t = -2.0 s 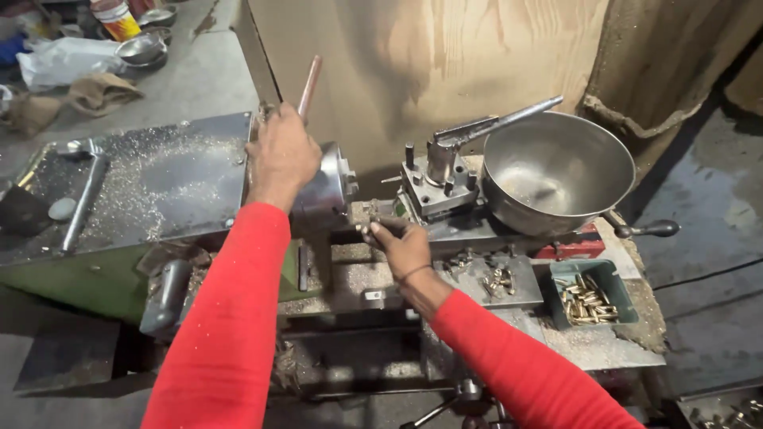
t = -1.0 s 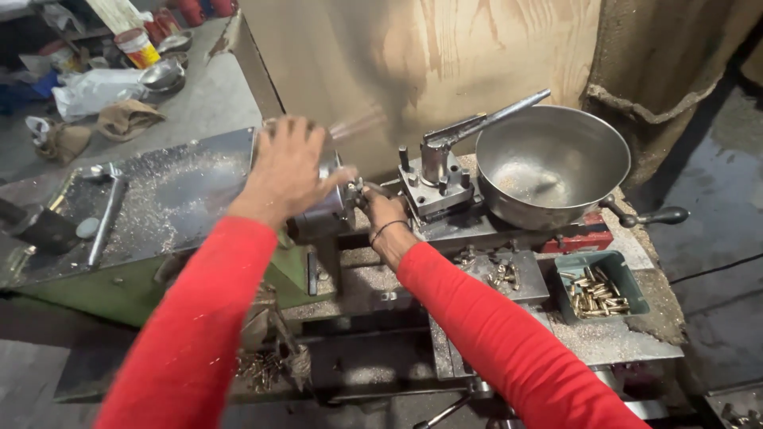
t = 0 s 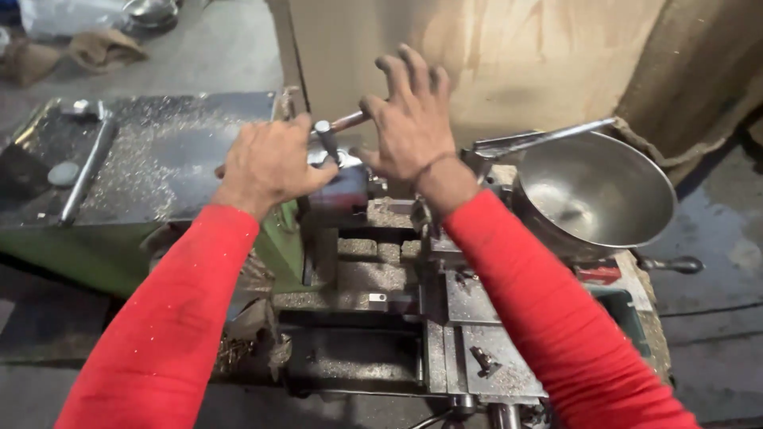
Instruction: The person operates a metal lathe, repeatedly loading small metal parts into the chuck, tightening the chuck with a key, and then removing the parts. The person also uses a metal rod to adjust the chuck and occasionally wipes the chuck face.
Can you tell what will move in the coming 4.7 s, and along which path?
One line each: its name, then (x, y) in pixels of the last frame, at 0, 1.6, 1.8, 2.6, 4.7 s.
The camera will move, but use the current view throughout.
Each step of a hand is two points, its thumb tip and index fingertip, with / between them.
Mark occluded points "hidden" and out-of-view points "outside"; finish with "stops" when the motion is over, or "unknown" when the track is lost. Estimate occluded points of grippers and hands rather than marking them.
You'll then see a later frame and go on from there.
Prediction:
T-handle chuck key: (324, 130) (201, 140) stops
grey switch lever: hidden hidden hidden (186, 270) (181, 253)
left hand: (329, 161)/(301, 141) (196, 251)/(156, 235) (203, 248)/(180, 226) (251, 261)/(209, 232) outside

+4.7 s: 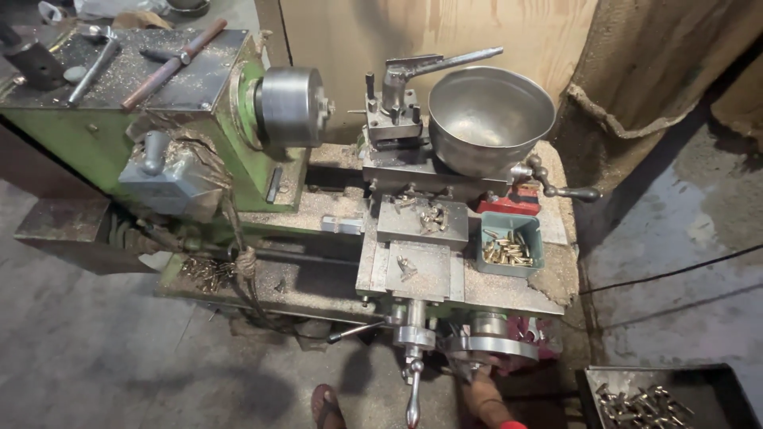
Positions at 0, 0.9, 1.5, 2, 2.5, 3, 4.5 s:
large carriage handwheel: (495, 347) (503, 347) (500, 340) (501, 338) (512, 334) (506, 332) (524, 331)
left hand: outside/(292, 423) (475, 372)/(449, 325) (461, 350)/(450, 321) (448, 351)/(446, 336) (458, 352)/(454, 322) (453, 344)/(446, 320) (463, 348)/(449, 327)
right hand: (463, 381)/(480, 369) (521, 352)/(556, 348) (496, 346)/(532, 332) (514, 347)/(529, 335) (482, 347)/(525, 329) (500, 346)/(527, 327) (498, 347)/(534, 332)

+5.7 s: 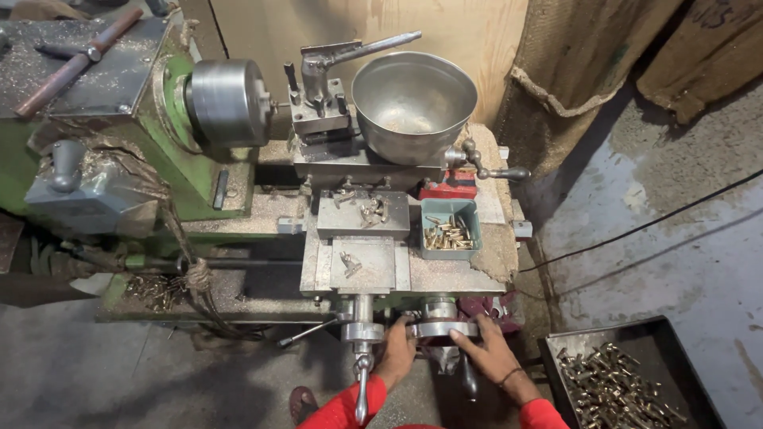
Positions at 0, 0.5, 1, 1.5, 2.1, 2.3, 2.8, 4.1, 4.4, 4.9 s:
left hand: (412, 336)/(411, 316) (414, 338)/(410, 329) (443, 356)/(417, 311) (412, 349)/(401, 323) (416, 354)/(415, 348) (424, 344)/(408, 336) (414, 338)/(414, 325) (305, 427)/(295, 422) (354, 379)/(353, 387) (399, 361)/(377, 336)
right hand: (455, 336)/(481, 314) (469, 334)/(480, 318) (432, 339)/(469, 315) (443, 330)/(469, 310) (471, 334)/(486, 320) (464, 338)/(488, 321) (458, 338)/(483, 318) (409, 346)/(425, 346) (410, 349)/(415, 346) (402, 336)/(408, 338)

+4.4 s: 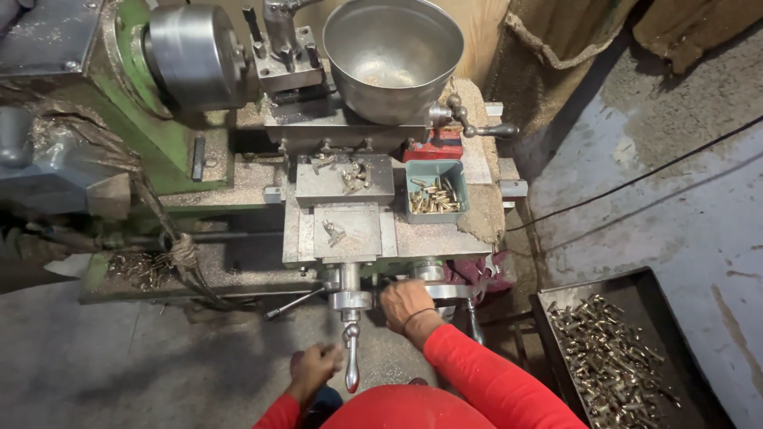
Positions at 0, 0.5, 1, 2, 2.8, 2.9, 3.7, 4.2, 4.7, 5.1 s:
chrome cross-slide crank handle: (352, 332) (356, 331) (346, 331) (372, 331) (355, 330) stops
left hand: (340, 345)/(339, 352) (380, 328)/(357, 304) (350, 321)/(363, 306) (389, 331)/(333, 298) (366, 334)/(353, 292) (365, 335)/(353, 293) (362, 338)/(359, 300) (319, 297)/(356, 304) (373, 329)/(375, 329) (370, 332)/(373, 329)
right hand: (392, 314)/(398, 310) (385, 301)/(391, 303) (398, 310)/(398, 284) (472, 327)/(490, 322) (413, 336)/(424, 327) (426, 333)/(439, 320) (465, 324)/(475, 324) (462, 324)/(477, 318) (461, 339)/(493, 321) (394, 256)/(406, 237)

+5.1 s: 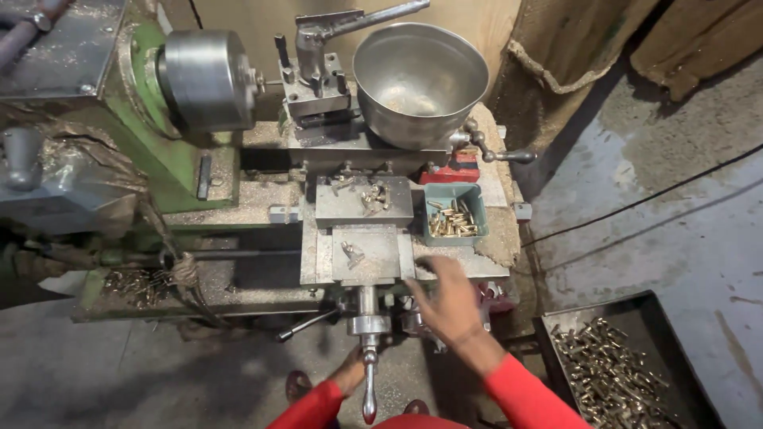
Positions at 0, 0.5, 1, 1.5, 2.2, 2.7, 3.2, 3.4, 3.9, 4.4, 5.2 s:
chrome cross-slide crank handle: (370, 357) (370, 357) (370, 357) (370, 357) (370, 357) (370, 357) (370, 357) (370, 357) (370, 357) (370, 357) (389, 358)
small brass flanged part: (352, 254) (356, 254) (455, 287) (482, 296) (459, 285) (453, 282) (481, 259) (489, 263) hidden hidden hidden
left hand: (378, 352)/(380, 348) (333, 333)/(339, 333) (438, 212)/(443, 206) (430, 205)/(435, 199) (453, 245)/(451, 232) (453, 291)/(442, 228) (328, 325)/(320, 319) (336, 338)/(320, 303) (328, 344)/(322, 315) (320, 356)/(312, 316) (416, 370)/(354, 307)
right hand: (410, 279)/(422, 260) (366, 263)/(354, 254) (458, 297)/(456, 280) (482, 306)/(487, 289) (459, 295)/(470, 271) (455, 293)/(468, 263) (482, 262)/(487, 256) (490, 272)/(493, 261) (628, 379)/(635, 370) (525, 349)/(535, 345) (485, 336)/(481, 339)

